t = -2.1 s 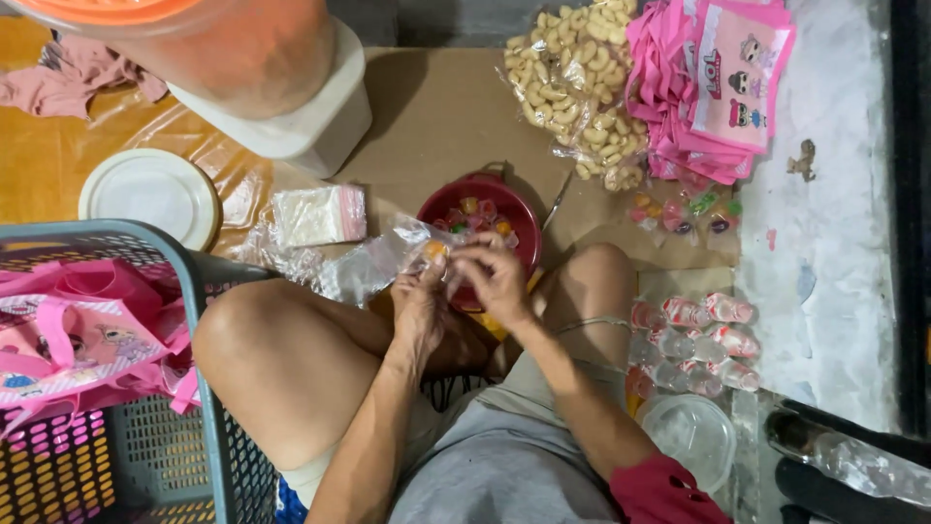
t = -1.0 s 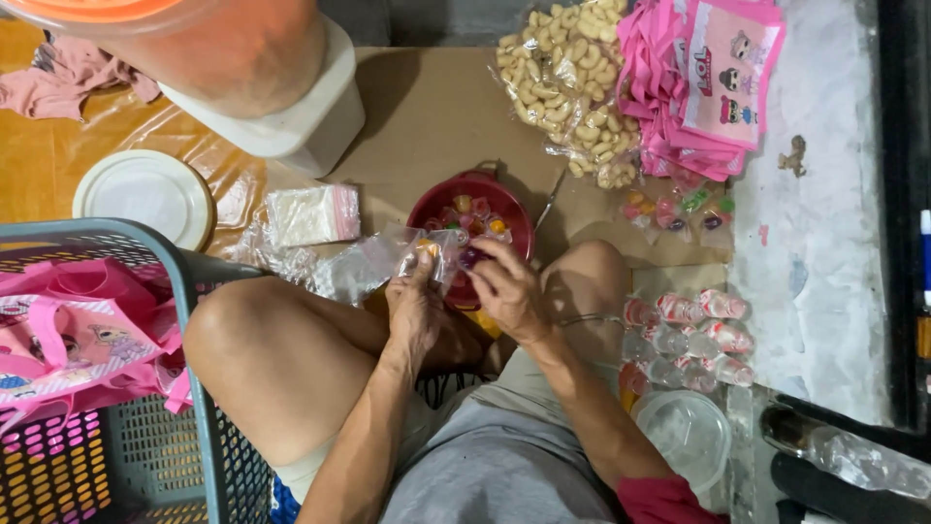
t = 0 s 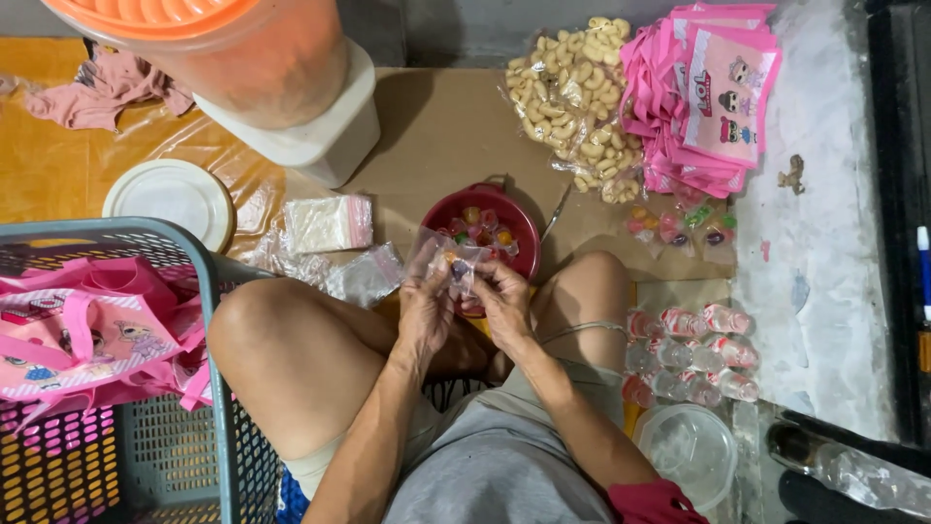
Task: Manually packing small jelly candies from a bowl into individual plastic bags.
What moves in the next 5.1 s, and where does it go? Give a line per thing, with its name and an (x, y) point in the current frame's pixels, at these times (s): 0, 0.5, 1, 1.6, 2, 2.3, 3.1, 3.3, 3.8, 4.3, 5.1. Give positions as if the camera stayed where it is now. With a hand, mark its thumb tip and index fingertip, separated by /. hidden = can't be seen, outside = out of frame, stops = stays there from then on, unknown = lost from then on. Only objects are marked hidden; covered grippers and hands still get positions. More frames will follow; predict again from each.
clear plastic zip bag: (447, 263) (451, 265) (429, 258) (416, 263) (423, 261) (433, 263) (408, 257) (407, 256) (415, 261) (421, 262) (429, 268)
orange jelly cup: (449, 258) (439, 252) (402, 245) (392, 257) (400, 254) (410, 256) (383, 250) (383, 251) (391, 254) (396, 253) (408, 258)
purple jelly cup: (460, 269) hidden hidden hidden hidden hidden hidden hidden hidden hidden (408, 277)
white jelly cup: hidden hidden hidden hidden (484, 248) (456, 267) hidden hidden hidden hidden hidden
left hand: (443, 265)/(429, 243) (457, 268)/(445, 247) (418, 255)/(408, 249) (402, 258)/(401, 257) (410, 256)/(408, 258) (423, 256)/(419, 253) (397, 247)/(396, 260) (397, 248)/(394, 260) (404, 253)/(402, 263) (420, 256)/(409, 260) (435, 257)/(419, 256)
right hand: (467, 276)/(469, 268) (470, 282)/(456, 265) (477, 256)/(471, 247) (470, 264)/(465, 258) (496, 244)/(496, 233) (471, 263)/(472, 253) (473, 240)/(469, 232) (463, 248)/(456, 246) (465, 249)/(463, 243) (470, 252)/(467, 249) (456, 281)/(458, 259)

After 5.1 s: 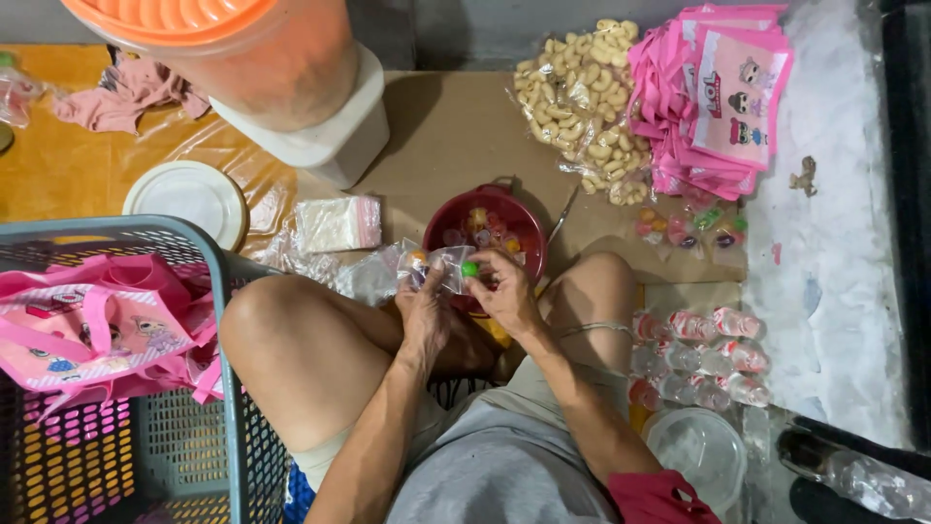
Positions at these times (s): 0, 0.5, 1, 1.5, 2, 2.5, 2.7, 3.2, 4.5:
clear plastic zip bag: (438, 268) (444, 270) (473, 277) (491, 302) (490, 307) (491, 309) (492, 311) (494, 307) (672, 243)
orange jelly cup: (417, 258) (421, 262) (451, 293) (482, 325) (481, 327) (484, 329) (485, 331) (489, 329) hidden
purple jelly cup: (417, 277) (445, 291) (472, 305) (500, 318) (498, 321) (501, 321) (502, 324) (505, 322) hidden
green jelly cup: (470, 269) (453, 281) (477, 288) (501, 302) (500, 305) (502, 307) (505, 309) (506, 305) (685, 250)
left hand: (444, 257)/(428, 256) (441, 265)/(431, 260) (447, 271)/(446, 260) (483, 281)/(483, 284) (488, 282)/(487, 292) (488, 286)/(489, 293) (492, 289)/(491, 296) (484, 286)/(487, 292) (457, 277)/(451, 266)
right hand: (464, 280)/(467, 259) (474, 286)/(468, 280) (494, 273)/(494, 273) (510, 286)/(523, 267) (513, 282)/(528, 273) (506, 287)/(523, 275) (503, 287)/(519, 278) (510, 284)/(527, 277) (712, 276)/(708, 277)

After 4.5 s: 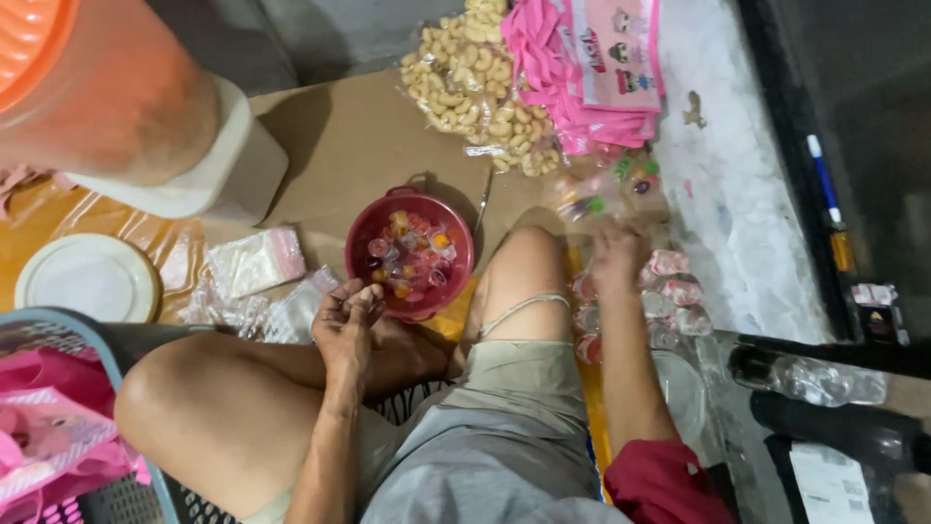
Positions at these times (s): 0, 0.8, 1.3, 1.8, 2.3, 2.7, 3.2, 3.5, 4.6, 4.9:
clear plastic zip bag: (585, 201) (628, 187) stops
clear plastic zip bag: hidden hidden hidden (282, 301) (285, 289) (328, 280) (411, 252) (481, 262) (319, 272) (341, 294)
clear plastic zip bag: hidden hidden hidden hidden (283, 298) (319, 273) (179, 225) (265, 285) hidden hidden
left hand: (362, 295)/(356, 285) (149, 300)/(101, 270) (105, 280)/(54, 260) (164, 288)/(130, 275) (276, 295)/(284, 300) (315, 279)/(312, 281) (126, 238)/(136, 246) (218, 288)/(222, 292) (338, 290)/(321, 285) (366, 301)/(349, 289)
right hand: (626, 224)/(623, 226) (307, 320)/(303, 324) (304, 310)/(308, 313) (289, 308)/(299, 306) (290, 309)/(297, 316) (346, 267)/(337, 279) (452, 242)/(455, 251) (500, 258)/(504, 264) (381, 264)/(385, 245) (388, 284)/(394, 260)

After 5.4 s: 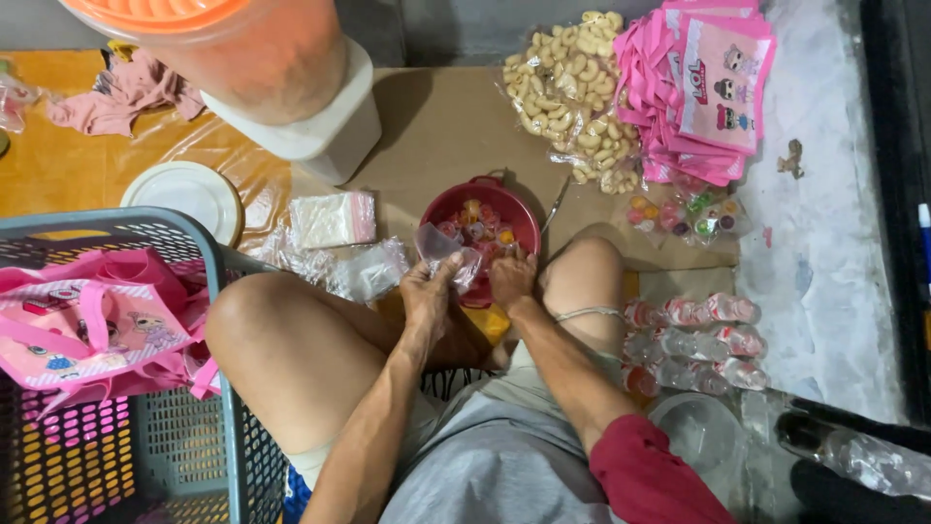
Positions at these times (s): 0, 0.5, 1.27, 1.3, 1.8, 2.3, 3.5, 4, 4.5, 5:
clear plastic zip bag: (448, 256) (441, 256) (447, 240) (445, 238) (403, 223) (404, 234) (411, 237) (411, 243) (417, 242) (424, 247)
purple jelly cup: hidden (491, 253) (465, 243) (461, 239) (408, 214) (382, 224) (410, 226) (415, 231) hidden hidden
white jelly cup: hidden hidden hidden hidden hidden hidden hidden hidden (469, 238) (450, 240)
left hand: (456, 253)/(450, 262) (445, 248)/(446, 263) (479, 253)/(459, 238) (475, 252)/(457, 237) (418, 222)/(401, 218) (414, 230)/(391, 232) (425, 228)/(406, 230) (431, 234)/(415, 236) (417, 234)/(413, 238) (431, 236)/(427, 241)
right hand: (493, 272)/(498, 270) (504, 263)/(499, 261) (476, 244)/(473, 234) (472, 241)/(471, 229) (444, 221)/(435, 214) (440, 275)/(441, 274) (459, 238)/(453, 232) (459, 274)/(462, 264) (463, 252)/(474, 230) (458, 247)/(453, 235)

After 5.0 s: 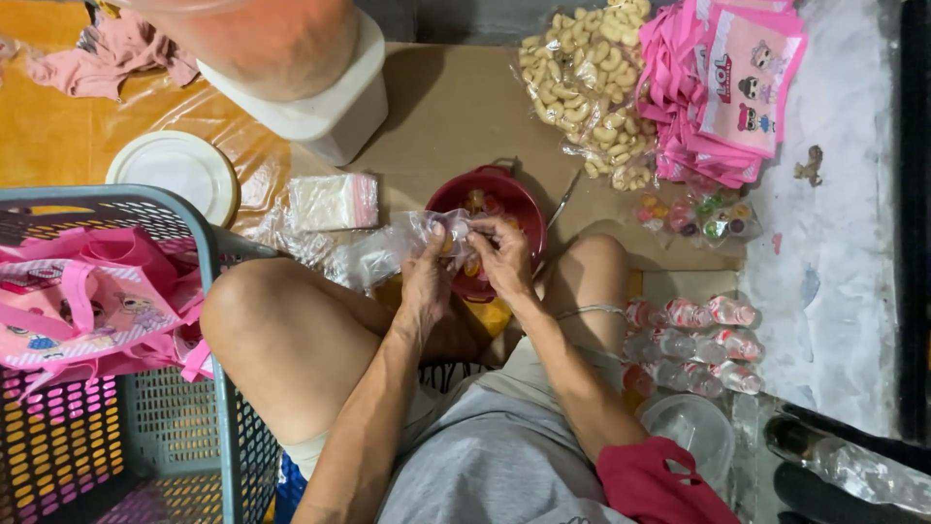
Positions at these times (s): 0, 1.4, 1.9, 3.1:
clear plastic zip bag: (432, 237) (440, 234) (438, 238) (489, 267)
purple jelly cup: hidden hidden (426, 232) (480, 288)
red jelly cup: hidden (479, 232) (457, 244) (502, 283)
left hand: (441, 226)/(435, 230) (452, 228)/(443, 229) (451, 237)/(440, 237) (477, 249)/(477, 235)
right hand: (468, 239)/(463, 226) (474, 242)/(482, 228) (459, 251)/(463, 241) (508, 245)/(514, 226)

